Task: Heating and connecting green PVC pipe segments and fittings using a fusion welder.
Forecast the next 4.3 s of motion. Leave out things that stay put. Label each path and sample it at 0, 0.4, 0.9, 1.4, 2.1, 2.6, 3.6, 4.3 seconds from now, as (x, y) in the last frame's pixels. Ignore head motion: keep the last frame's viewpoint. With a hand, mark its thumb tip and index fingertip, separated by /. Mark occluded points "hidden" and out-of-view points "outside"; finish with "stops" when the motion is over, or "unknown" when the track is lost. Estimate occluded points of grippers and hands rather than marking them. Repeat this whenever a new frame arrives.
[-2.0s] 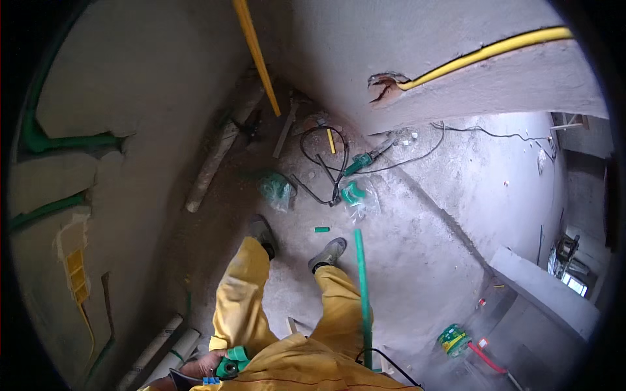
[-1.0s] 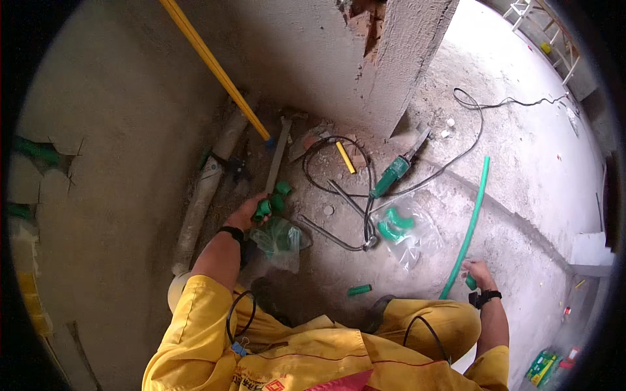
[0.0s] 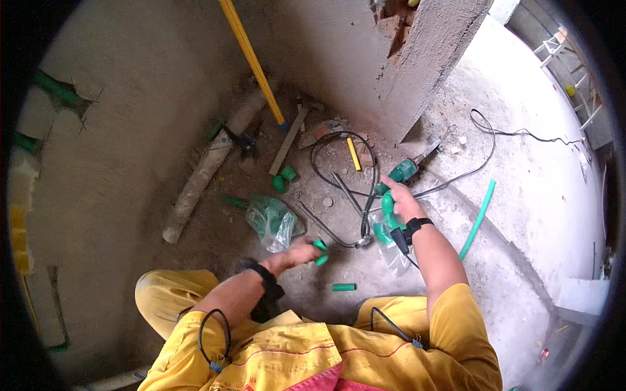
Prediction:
green corded fusion welder: (406, 169) (514, 209) (537, 309) (504, 246) (539, 273) (559, 291) (366, 247) (362, 249)
green threaded elbow fitting: (320, 252) (345, 265) (346, 263) (348, 109) (377, 140) (386, 308) (336, 307) (317, 238)
green elbow fitting with metal insert: (388, 203) (497, 279) (503, 338) (456, 280) (500, 314) (522, 333) (367, 294) (391, 285)
left hand: (318, 255)/(319, 254) (355, 258)/(347, 242) (356, 253)/(357, 228) (340, 93)/(346, 93) (382, 131)/(385, 138) (403, 306)/(405, 300) (341, 311)/(346, 309) (325, 236)/(325, 240)
right hand: (387, 175)/(383, 182) (512, 247)/(504, 242) (504, 323)/(516, 312) (463, 266)/(473, 248) (547, 376)/(556, 367) (525, 317)/(537, 304) (353, 280)/(357, 279) (367, 265)/(375, 271)

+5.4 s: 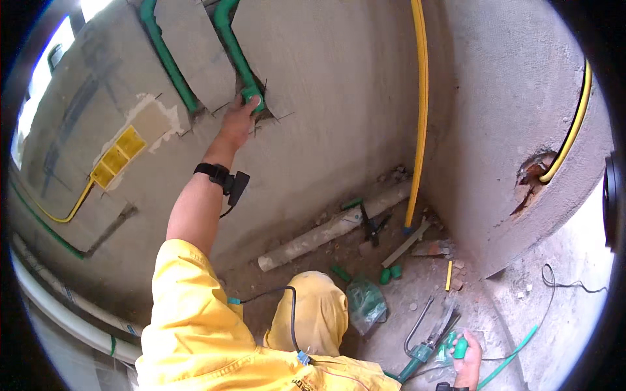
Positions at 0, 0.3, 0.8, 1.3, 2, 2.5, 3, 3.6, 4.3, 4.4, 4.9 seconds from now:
short green pipe segment: (390, 376) (390, 376) (390, 376) (390, 376) (411, 358) (428, 339) (426, 340) (422, 341) (431, 338) (432, 338) (433, 292)
green threaded elbow fitting: (253, 98) (251, 94) (283, 126) (416, 299) (416, 294) (431, 317) (432, 328) (431, 334) (456, 322) (451, 321) (465, 318)
green elbow fitting with metal insert: (461, 348) (458, 347) (449, 372) (444, 376) stops
left hand: (258, 99)/(253, 93) (249, 88)/(243, 87) (296, 147)/(289, 135) (425, 292)/(424, 296) (423, 304)/(416, 305) (436, 326)/(433, 330) (438, 327)/(436, 339) (419, 348)/(437, 322) (437, 324)/(425, 338) (438, 335)/(429, 345) (431, 290)/(426, 294)
right hand: (469, 332)/(464, 335) (465, 332)/(462, 335) (451, 361)/(454, 361) (403, 370)/(405, 371) (366, 367)/(368, 367) (432, 339)/(445, 330) (448, 331)/(442, 335) (424, 332)/(436, 319) (455, 323)/(461, 317) (448, 320)/(453, 317) (473, 310)/(465, 316)

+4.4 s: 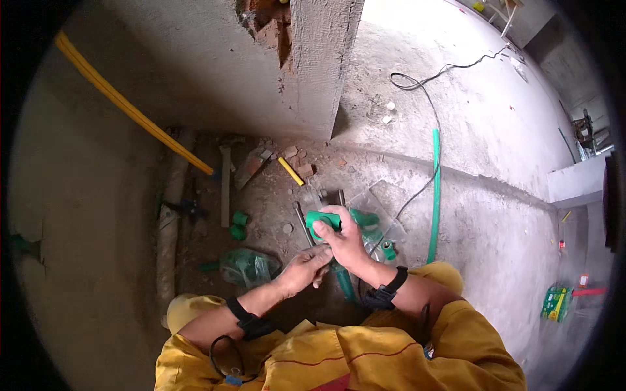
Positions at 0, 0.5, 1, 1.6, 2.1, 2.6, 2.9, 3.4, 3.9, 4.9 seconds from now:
green corded fusion welder: (340, 272) (340, 272) (340, 272) (346, 268) (352, 285) (345, 289) (340, 287) (337, 285) (338, 284) (343, 283)
U-shaped metal welder stand: (303, 225) (303, 225) (303, 225) (327, 247) (352, 266) (331, 266) (302, 259) (289, 249) (295, 243) (308, 239)
short green pipe segment: (326, 250) (291, 201) (299, 203) (306, 217) (309, 255) (311, 265) (320, 264) (323, 266) (322, 266) (328, 268)
green threaded elbow fitting: (323, 222) (344, 193) (335, 192) (354, 203) (366, 244) (369, 258) (374, 258) (374, 258) (373, 259) (378, 260)
left hand: (326, 246)/(330, 259) (285, 202)/(286, 209) (293, 201)/(294, 210) (298, 214)/(300, 221) (303, 249)/(306, 258) (308, 258)/(311, 268) (312, 257)/(315, 269) (314, 254)/(317, 268) (314, 256)/(316, 269) (320, 260)/(316, 267)
right hand: (316, 228)/(322, 214) (344, 180)/(344, 191) (329, 194)/(335, 197) (350, 216)/(347, 200) (363, 263)/(355, 235) (366, 279)/(359, 252) (371, 278)/(363, 250) (371, 278)/(362, 249) (370, 277)/(361, 249) (372, 278)/(368, 252)

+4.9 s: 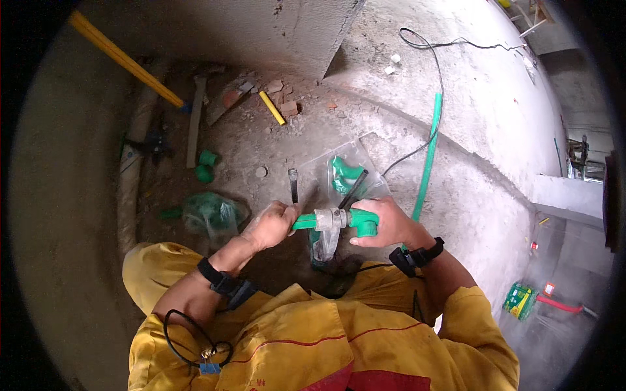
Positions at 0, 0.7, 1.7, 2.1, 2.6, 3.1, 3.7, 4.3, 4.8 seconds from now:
left hand: (296, 213)/(291, 221) (296, 208)/(288, 219) (300, 205)/(286, 221) (301, 205)/(288, 221) (302, 204)/(288, 221) (306, 204)/(292, 215) (317, 228)/(304, 217) (318, 227)/(305, 224) (312, 224)/(298, 224)
right hand: (356, 242)/(354, 211) (357, 241)/(356, 220) (355, 243)/(353, 221) (353, 244)/(350, 213) (353, 243)/(351, 211) (354, 243)/(357, 223) (372, 244)/(374, 222) (364, 241)/(363, 220) (358, 235)/(358, 215)

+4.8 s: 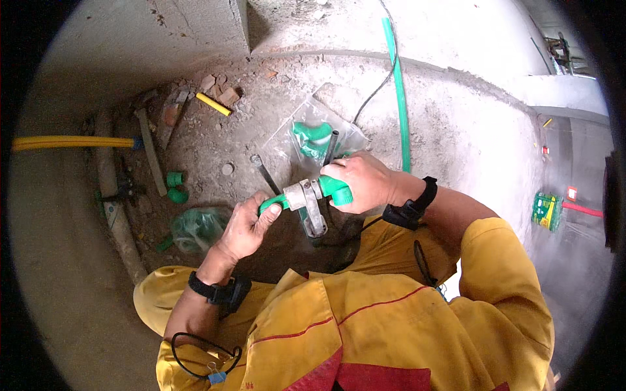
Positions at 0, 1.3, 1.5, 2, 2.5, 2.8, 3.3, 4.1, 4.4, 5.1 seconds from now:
short green pipe segment: (275, 204) (286, 206) (282, 206) (284, 206) (287, 203) (288, 202) (282, 200) (270, 200) (271, 199) (277, 192)
green threaded elbow fitting: (336, 190) (342, 189) (340, 189) (340, 190) (343, 188) (342, 187) (344, 184) (335, 190) (336, 189) (340, 176)
left hand: (280, 208)/(269, 211) (271, 190)/(274, 216) (267, 191)/(272, 213) (266, 193)/(270, 210) (271, 189)/(273, 210) (271, 187)/(273, 210) (267, 187)/(274, 207) (273, 203)/(259, 205) (274, 201)/(259, 202) (264, 191)/(266, 208)
right hand: (339, 200)/(329, 178) (350, 203)/(343, 184) (348, 205)/(342, 186) (345, 202)/(340, 185) (347, 201)/(340, 180) (347, 204)/(340, 181) (348, 206)/(330, 176) (338, 209)/(330, 182) (339, 208)/(329, 181) (340, 204)/(331, 167)

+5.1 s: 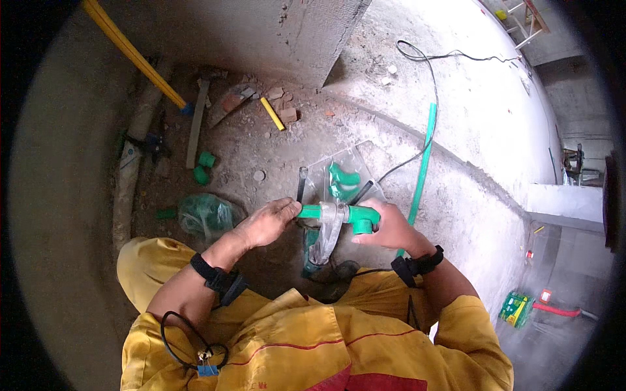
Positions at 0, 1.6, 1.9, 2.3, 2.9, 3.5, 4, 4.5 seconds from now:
left hand: (300, 205)/(292, 221) (292, 207)/(288, 223) (300, 207)/(299, 221) (312, 199)/(308, 207) (311, 206)/(306, 216) (302, 202)/(294, 219) (300, 202)/(293, 221) (306, 202)/(296, 222)

